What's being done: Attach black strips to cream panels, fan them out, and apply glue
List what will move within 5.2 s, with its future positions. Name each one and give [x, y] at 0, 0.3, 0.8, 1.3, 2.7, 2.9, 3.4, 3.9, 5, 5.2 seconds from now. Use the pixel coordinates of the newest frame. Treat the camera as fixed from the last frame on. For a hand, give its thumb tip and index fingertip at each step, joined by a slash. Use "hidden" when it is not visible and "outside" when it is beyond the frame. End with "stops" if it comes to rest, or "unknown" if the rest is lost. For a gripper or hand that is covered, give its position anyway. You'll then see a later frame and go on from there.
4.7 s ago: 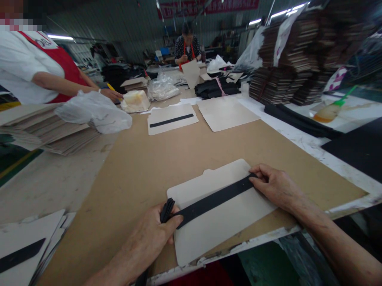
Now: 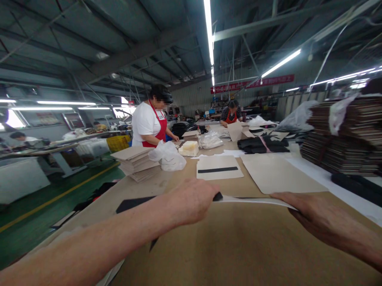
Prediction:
bundle of black strips: [143, 203] [169, 177] [163, 190] [239, 195] [243, 229] [233, 266] outside outside outside outside
cream panel: [254, 202] [217, 167] [218, 172] stops
black strip: [254, 198] [217, 168] [217, 172] [220, 174] stops
cream panel: [279, 173] [279, 173] [279, 173] [279, 173] [288, 197] [298, 233] outside outside stops
left hand: [202, 203]/[212, 200] [194, 171]/[200, 171] [196, 183]/[200, 178] [248, 150]/[248, 156] [271, 210]/[269, 212] [274, 250]/[274, 251] outside outside outside outside
right hand: [276, 201]/[259, 194] [241, 171]/[232, 169] [241, 182]/[230, 174] [235, 204]/[228, 190] [326, 207]/[323, 201] [363, 265]/[350, 243] outside outside outside outside

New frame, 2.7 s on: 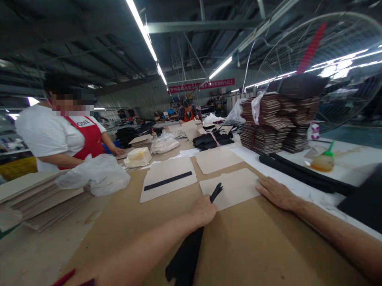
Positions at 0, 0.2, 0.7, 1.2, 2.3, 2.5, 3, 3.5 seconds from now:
bundle of black strips: [191, 246] outside outside hidden outside outside outside outside
cream panel: [233, 188] [239, 226] outside outside stops
left hand: [216, 212]/[216, 213] [213, 268]/[217, 264] outside unknown
right hand: [258, 188]/[257, 183] [282, 234]/[274, 216] outside outside outside outside outside/[288, 283] [284, 281]/[283, 271]

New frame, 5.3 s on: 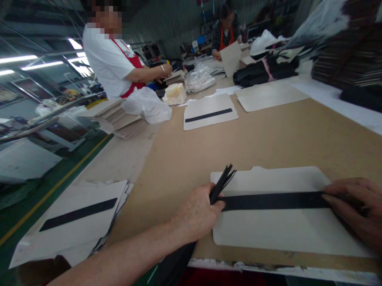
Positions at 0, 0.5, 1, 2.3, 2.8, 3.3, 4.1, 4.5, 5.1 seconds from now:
bundle of black strips: [188, 246] [189, 246] [188, 249] [155, 211] [173, 179] [192, 146] [179, 131] [182, 129] [163, 139]
cream panel: [276, 208] [276, 208] [276, 208] [271, 208] [252, 158] [238, 119] [203, 116] [205, 115] [207, 114]
black strip: [272, 201] [272, 200] [273, 200] [268, 216] [248, 159] [234, 118] [202, 119] [204, 119] [205, 117]
left hand: [222, 204]/[224, 201] [221, 200]/[222, 197] [221, 200]/[218, 194] [220, 226]/[220, 217] unknown

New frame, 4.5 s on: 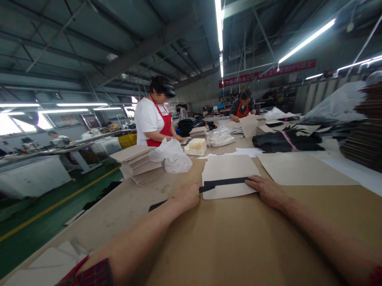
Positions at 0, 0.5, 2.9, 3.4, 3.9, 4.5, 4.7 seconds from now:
bundle of black strips: [203, 189] [180, 197] hidden hidden hidden hidden hidden
cream panel: [303, 169] [303, 169] [312, 184] outside hidden hidden hidden
left hand: [196, 195]/[200, 192] [207, 195]/[214, 184] unknown
right hand: [261, 187]/[245, 181] [259, 188]/[244, 182] [357, 187]/[359, 195] unknown

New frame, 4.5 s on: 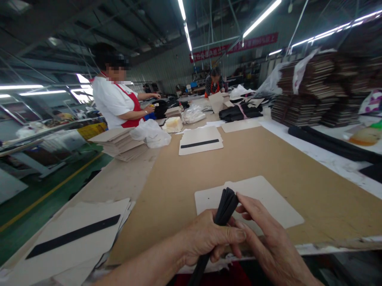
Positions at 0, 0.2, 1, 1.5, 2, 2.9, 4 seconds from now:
bundle of black strips: [218, 222] [222, 224] [225, 232] [228, 232] [224, 216] [190, 210] [173, 229]
black strip: hidden hidden hidden [242, 212] [247, 228] [242, 205] [238, 196]
left hand: [251, 236]/[247, 237] [253, 235]/[248, 238] [230, 202]/[240, 253] [231, 203]/[240, 250] [242, 228]/[237, 230] [209, 216]/[203, 218] [196, 203]/[194, 203]
right hand: [241, 222]/[235, 196] [245, 222]/[239, 198] [247, 222]/[239, 200] [248, 223]/[239, 203] [259, 219]/[252, 217] [277, 196]/[275, 193] [283, 188]/[280, 182]

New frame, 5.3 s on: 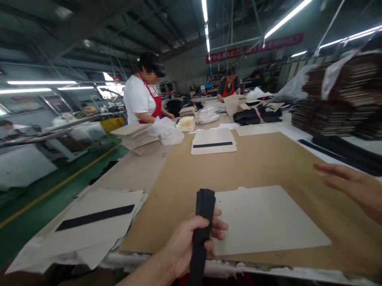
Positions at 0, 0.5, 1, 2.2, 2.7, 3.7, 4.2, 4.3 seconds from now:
bundle of black strips: [201, 234] [217, 244] [216, 239] [196, 215] [201, 210] [202, 211] [207, 213] [212, 221]
black strip: hidden hidden [240, 219] [250, 217] [248, 212] [248, 212] [252, 213] [253, 214]
left hand: [211, 223]/[217, 215] [234, 219]/[232, 211] [234, 218]/[237, 230] [215, 220]/[212, 220] [219, 215]/[214, 216] [218, 215]/[213, 215] [217, 221]/[216, 220] [219, 225]/[219, 224]

